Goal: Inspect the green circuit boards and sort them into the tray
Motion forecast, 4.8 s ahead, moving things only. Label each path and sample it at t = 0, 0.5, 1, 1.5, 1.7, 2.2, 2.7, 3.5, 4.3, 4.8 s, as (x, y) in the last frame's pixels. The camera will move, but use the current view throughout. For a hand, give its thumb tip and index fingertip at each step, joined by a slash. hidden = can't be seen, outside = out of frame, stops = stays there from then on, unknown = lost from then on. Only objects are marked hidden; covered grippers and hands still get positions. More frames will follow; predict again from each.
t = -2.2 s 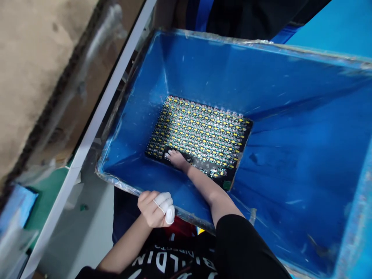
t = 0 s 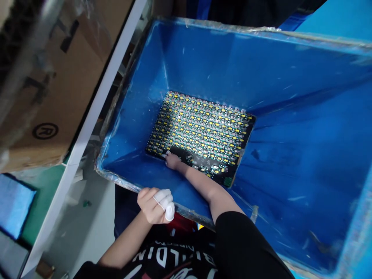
small green circuit board: hidden (189, 157) (178, 152) (175, 152) (174, 150) hidden hidden hidden hidden hidden
small green circuit board: hidden (175, 160) (175, 160) (175, 160) (175, 160) (175, 162) (168, 157) (167, 156) hidden hidden
right hand: (163, 162)/(163, 156) (188, 166)/(185, 159) (177, 158)/(178, 154) (174, 158)/(175, 153) (173, 156)/(174, 152) (174, 163)/(173, 158) (167, 160)/(168, 156) (165, 160)/(165, 155) (191, 168)/(191, 163) (198, 167)/(198, 162)

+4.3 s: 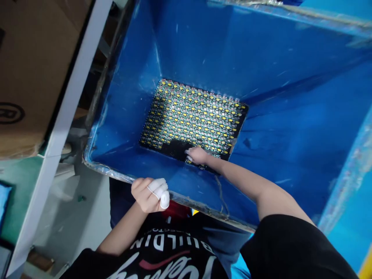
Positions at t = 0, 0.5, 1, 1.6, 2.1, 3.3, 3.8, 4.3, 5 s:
small green circuit board: hidden (192, 153) (190, 154) (181, 148) (175, 146) hidden hidden hidden hidden
small green circuit board: hidden hidden hidden hidden hidden (178, 155) (175, 154) (168, 151) hidden
right hand: (186, 159)/(186, 154) (192, 157)/(193, 153) (187, 156)/(189, 153) (180, 150)/(182, 147) (174, 145)/(177, 143) (175, 156)/(176, 152) (176, 151)/(178, 150) (165, 149)/(167, 148) (208, 163)/(209, 159)

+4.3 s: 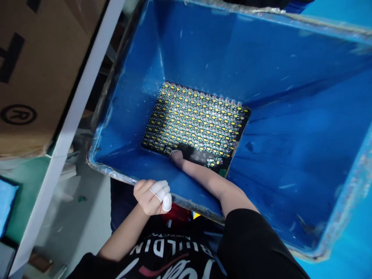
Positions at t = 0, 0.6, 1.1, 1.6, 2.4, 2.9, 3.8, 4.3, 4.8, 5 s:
small green circuit board: hidden (210, 164) (190, 156) (187, 153) (182, 147) hidden hidden hidden hidden hidden
small green circuit board: hidden hidden hidden hidden hidden hidden (219, 161) (212, 160) (205, 156) (200, 154)
right hand: (166, 151)/(168, 150) (209, 166)/(210, 162) (190, 159)/(191, 156) unknown

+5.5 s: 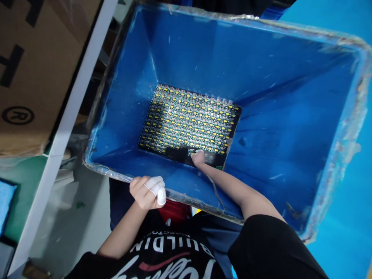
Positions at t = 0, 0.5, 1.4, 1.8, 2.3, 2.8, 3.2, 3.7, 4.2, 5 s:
small green circuit board: hidden hidden hidden (205, 159) (204, 160) (203, 161) (192, 154) (190, 152) hidden hidden
small green circuit board: (197, 167) (197, 167) (197, 167) (197, 167) (197, 167) (197, 167) (197, 167) (197, 167) (190, 166) (189, 165)
right hand: (191, 151)/(193, 150) (182, 148)/(184, 148) (209, 161)/(211, 160) (210, 163)/(212, 160) (203, 158)/(204, 156) (203, 160)/(204, 163) (191, 154)/(192, 156) (187, 151)/(189, 153) (192, 166)/(194, 162) (191, 166)/(195, 165)

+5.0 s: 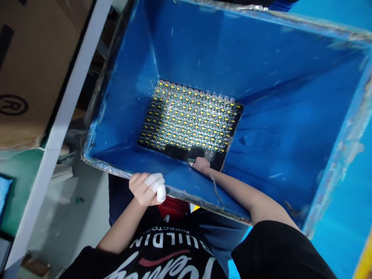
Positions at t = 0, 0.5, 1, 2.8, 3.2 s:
small green circuit board: (191, 162) (194, 158) (195, 151) hidden hidden
left hand: (162, 183)/(164, 181) (162, 183)/(163, 182) (162, 183)/(164, 182) (104, 256)/(94, 241) outside
right hand: (191, 163)/(195, 163) (194, 158)/(197, 154) (194, 155)/(196, 150) (249, 226)/(264, 212) outside

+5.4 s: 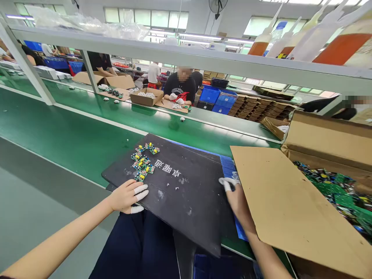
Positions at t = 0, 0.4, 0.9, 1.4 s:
right hand: (220, 179)/(218, 177) (176, 187)/(172, 186) (173, 177)/(171, 177) (187, 186)/(180, 180)

